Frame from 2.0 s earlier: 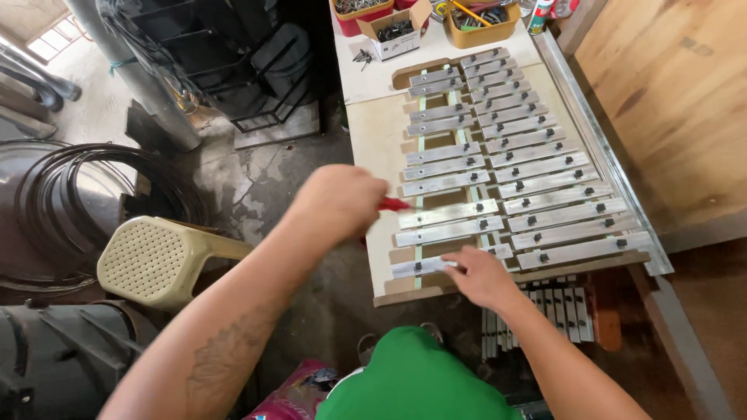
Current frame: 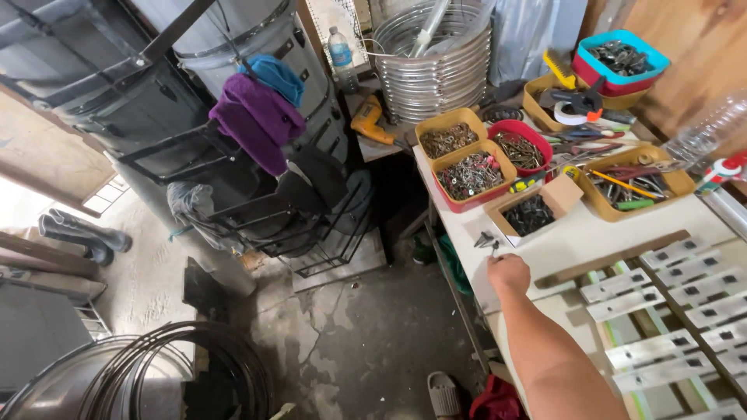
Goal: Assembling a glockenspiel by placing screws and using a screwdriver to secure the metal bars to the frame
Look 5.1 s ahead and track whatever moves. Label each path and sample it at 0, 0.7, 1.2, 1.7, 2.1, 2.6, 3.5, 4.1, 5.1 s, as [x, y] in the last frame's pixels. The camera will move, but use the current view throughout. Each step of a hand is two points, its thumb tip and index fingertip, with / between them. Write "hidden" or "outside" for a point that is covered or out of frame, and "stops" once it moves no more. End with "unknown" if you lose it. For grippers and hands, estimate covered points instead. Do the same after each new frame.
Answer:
small black screw: [495, 247] [511, 281] hidden hidden hidden hidden outside outside outside
right hand: [489, 258]/[495, 262] [501, 293]/[503, 299] outside outside outside outside outside outside outside

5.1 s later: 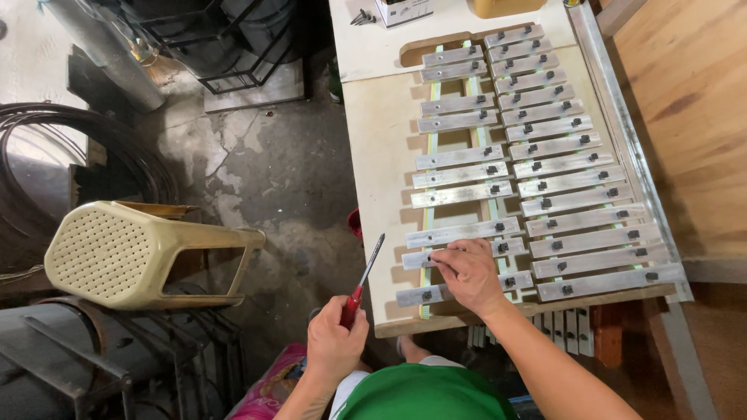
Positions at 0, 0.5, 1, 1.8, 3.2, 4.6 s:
red-handled screwdriver: [358, 289] [360, 289] [367, 274] [407, 272] hidden hidden
left hand: [360, 313]/[353, 310] [360, 313]/[354, 310] [360, 307]/[356, 292] [401, 282]/[392, 265] [457, 262]/[444, 259] [474, 274]/[451, 253]
right hand: [438, 261]/[433, 258] [437, 260]/[434, 258] [437, 264]/[432, 258] [431, 265]/[432, 257] [441, 273]/[448, 283] [447, 268]/[457, 267]

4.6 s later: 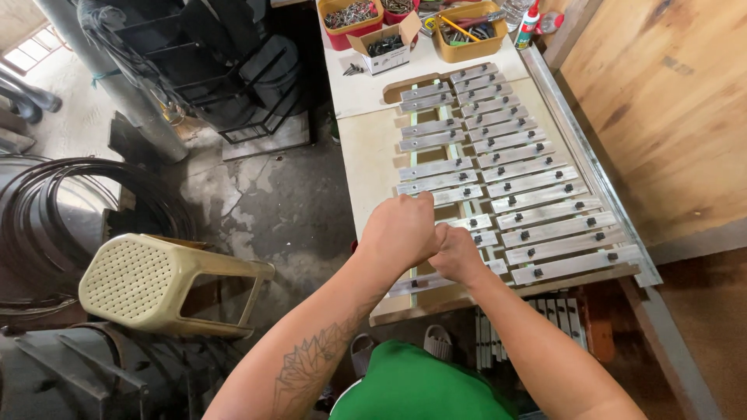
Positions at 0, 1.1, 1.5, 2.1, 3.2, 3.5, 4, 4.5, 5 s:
left hand: [436, 232]/[419, 219] [417, 229]/[420, 229] [429, 231]/[425, 230] stops

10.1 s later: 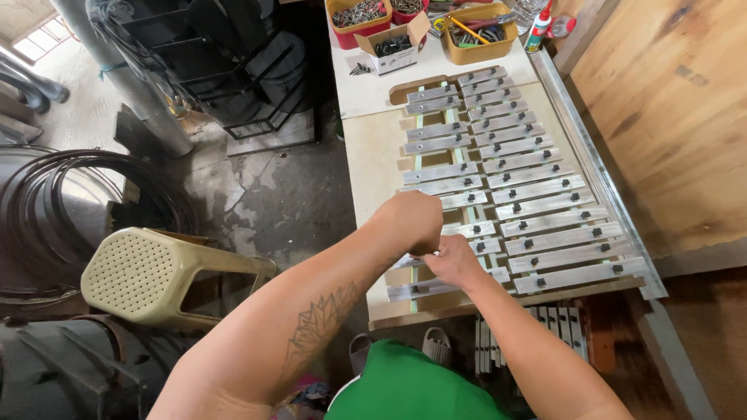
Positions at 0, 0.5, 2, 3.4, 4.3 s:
right hand: [421, 253]/[425, 260] [419, 250]/[421, 255] [411, 252]/[412, 255] [410, 249]/[411, 249] [414, 253]/[419, 257]

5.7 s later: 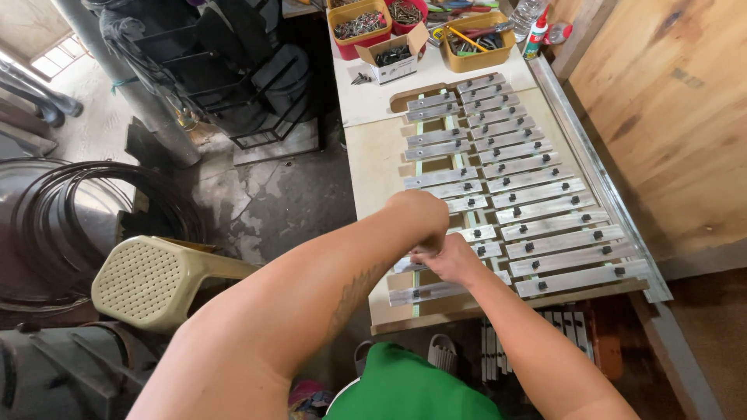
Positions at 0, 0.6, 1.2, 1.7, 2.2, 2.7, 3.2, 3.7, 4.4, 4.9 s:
red-handled screwdriver: hidden hidden hidden [411, 208] [360, 242] [371, 240] [373, 242] [379, 240] stops
small flat dark metal spacer tool: hidden hidden hidden hidden hidden [563, 393] [536, 326] [505, 253] [494, 246] [494, 245]
left hand: [423, 238]/[423, 236] [429, 229]/[423, 233] [432, 234]/[427, 237] [402, 213]/[392, 202] [376, 265]/[364, 269] [391, 268]/[382, 269] [391, 267]/[381, 269] [384, 269]/[379, 272] stops
right hand: [411, 255]/[421, 260] [418, 255]/[421, 256] [432, 255]/[433, 258] [500, 271]/[501, 269] outside [543, 408]/outside outside [500, 261]/[501, 248] [499, 257]/[493, 243] [499, 255]/[493, 242]

